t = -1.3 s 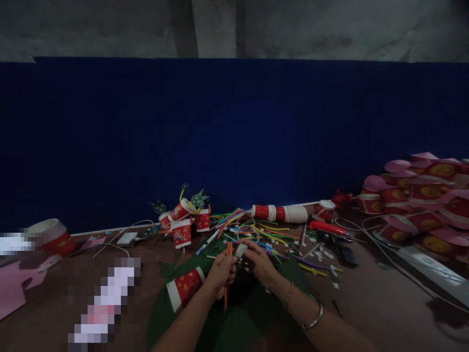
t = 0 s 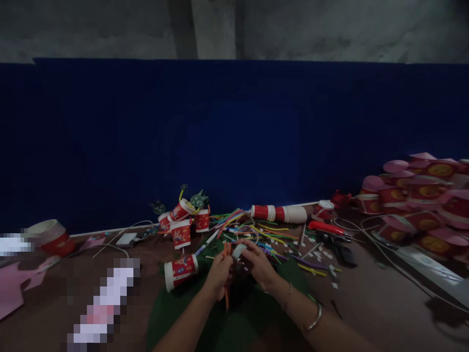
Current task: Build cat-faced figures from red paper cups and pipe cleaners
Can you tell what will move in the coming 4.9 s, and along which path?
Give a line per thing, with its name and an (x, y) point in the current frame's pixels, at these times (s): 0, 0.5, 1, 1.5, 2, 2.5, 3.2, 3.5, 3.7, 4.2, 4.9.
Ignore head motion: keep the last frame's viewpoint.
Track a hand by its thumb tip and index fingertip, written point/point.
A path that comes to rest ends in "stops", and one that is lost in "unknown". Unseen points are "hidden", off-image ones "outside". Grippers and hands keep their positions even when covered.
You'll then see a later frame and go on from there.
bunch of orange straws: (227, 273) (227, 274) (227, 274) (227, 274) (226, 261) (227, 259) (225, 254) (224, 254) (223, 252) (223, 252) (229, 275)
small clear tape roll: (239, 251) (239, 251) (238, 251) (239, 251) (244, 250) (245, 251) (246, 250) (244, 248) (244, 250) (248, 255) (249, 252)
left hand: (236, 257)/(233, 256) (238, 256)/(236, 254) (237, 259)/(235, 258) (238, 258)/(234, 260) (242, 254)/(237, 249) (239, 252)/(238, 257) (240, 253)/(235, 251) (236, 250)/(235, 255) (234, 248)/(233, 251) (234, 250)/(232, 254) (240, 249)/(244, 258)
right hand: (242, 251)/(238, 244) (243, 250)/(239, 243) (242, 250)/(238, 244) (241, 250)/(238, 244) (245, 241)/(242, 239) (244, 242)/(247, 246) (245, 241)/(248, 245) (249, 242)/(248, 243) (246, 255)/(242, 247) (242, 254)/(236, 251) (249, 239)/(244, 235)

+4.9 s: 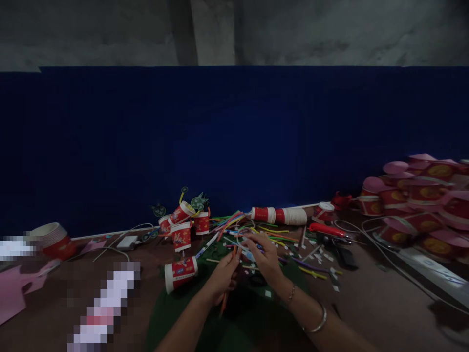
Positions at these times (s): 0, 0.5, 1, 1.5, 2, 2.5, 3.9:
bunch of orange straws: (229, 278) (230, 278) (230, 272) (231, 274) (232, 274) (231, 272) (233, 263)
right hand: (249, 241)/(244, 238) (245, 248)/(241, 243) (247, 247)/(242, 243) (246, 248)/(241, 244) (244, 250)/(239, 246) (245, 250)/(240, 245) (239, 253)/(236, 257)

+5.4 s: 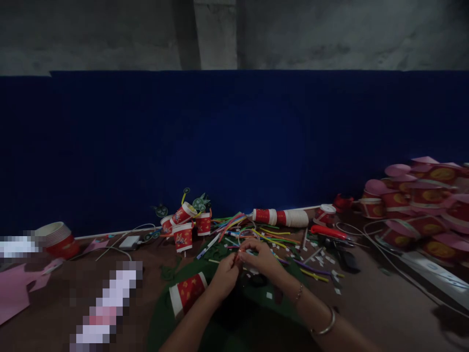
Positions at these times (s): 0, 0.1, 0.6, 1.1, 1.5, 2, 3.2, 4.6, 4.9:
bunch of orange straws: (237, 261) (236, 261) (235, 261) (231, 258) (231, 260) (232, 259) (232, 254) (244, 269) (245, 270)
small clear tape roll: (249, 253) (249, 253) (250, 252) (237, 246) (245, 253) (246, 256) (246, 250) (244, 256) (242, 256)
left hand: (245, 256)/(246, 262) (245, 256)/(245, 259) (241, 255)/(241, 264) (236, 248)/(238, 257) (237, 253)/(240, 255) (238, 252)/(240, 253) (235, 248)/(238, 253) (249, 265)/(248, 278) (249, 268)/(250, 277)
right hand: (241, 253)/(241, 254) (241, 253)/(242, 254) (243, 250)/(244, 254) (242, 248)/(243, 248) (238, 256)/(244, 261) stops

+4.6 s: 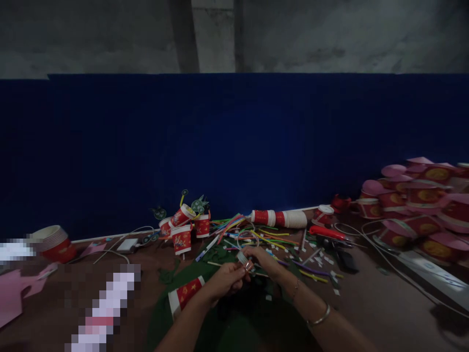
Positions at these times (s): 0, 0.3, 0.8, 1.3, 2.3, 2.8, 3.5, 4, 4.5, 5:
bunch of orange straws: (243, 271) (244, 272) (242, 274) (243, 278) (230, 259) (228, 270) (225, 278) (229, 277) (225, 278) (220, 275)
left hand: (248, 267)/(247, 280) (248, 270)/(250, 279) (247, 266)/(249, 282) (254, 273)/(251, 290) (236, 250)/(236, 257) (234, 250)/(236, 254) (233, 251)/(233, 252) (236, 252)/(239, 253) (233, 251)/(235, 253) (229, 248)/(229, 248)
right hand: (245, 253)/(243, 263) (243, 254)/(247, 264) (241, 255)/(245, 267) (240, 248)/(236, 256) (239, 251)/(243, 262) (239, 258)/(242, 267) (241, 254)/(244, 264) (240, 255)/(243, 263) (240, 253)/(240, 260) (261, 289)/(255, 287)

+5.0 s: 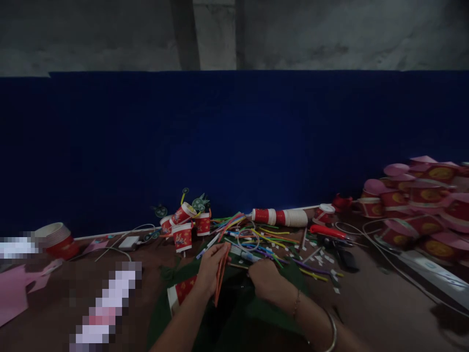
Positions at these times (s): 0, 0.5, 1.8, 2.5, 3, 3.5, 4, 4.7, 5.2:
bunch of orange straws: (221, 273) (219, 272) (236, 263) (238, 262) (225, 255) (231, 275) (229, 275) (228, 273) (236, 274)
black-handled scissors: (242, 285) (243, 262) (270, 249) (265, 252) (261, 254) (258, 248) (258, 246) (253, 252) (246, 280)
left hand: (229, 246)/(229, 246) (221, 243)/(221, 246) (242, 261)/(242, 261) (243, 261)/(244, 263) (234, 249)/(236, 247) (235, 249)/(235, 250) (234, 249)/(233, 247) (231, 248)/(230, 246) (230, 247)/(228, 246)
right hand: (261, 286)/(255, 285) (252, 271)/(246, 265) (286, 256)/(265, 245) unknown

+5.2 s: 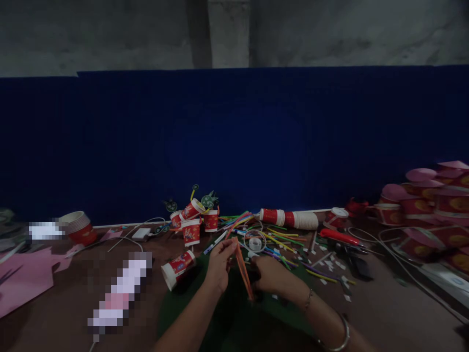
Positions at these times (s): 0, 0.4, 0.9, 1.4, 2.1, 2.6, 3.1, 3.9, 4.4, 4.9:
bunch of orange straws: (243, 271) (248, 275) (254, 267) (247, 257) (242, 255) (244, 258) (241, 259) (246, 260) (247, 262) (246, 265)
left hand: (238, 244)/(236, 242) (246, 251)/(244, 249) (250, 260)/(255, 257) (237, 243)/(242, 249) (240, 243)/(243, 250) (238, 241)/(240, 248) (238, 242)/(240, 247) (244, 246)/(247, 254) (248, 248)/(250, 260) (259, 269)/(260, 280)
right hand: (256, 283)/(253, 273) (244, 260)/(241, 256) (251, 246)/(248, 245) (250, 255)/(243, 253) (260, 257)/(253, 246) (254, 253)/(246, 243) (246, 259)/(240, 256) (248, 250)/(249, 262) (247, 255)/(244, 251) (246, 264)/(244, 266)

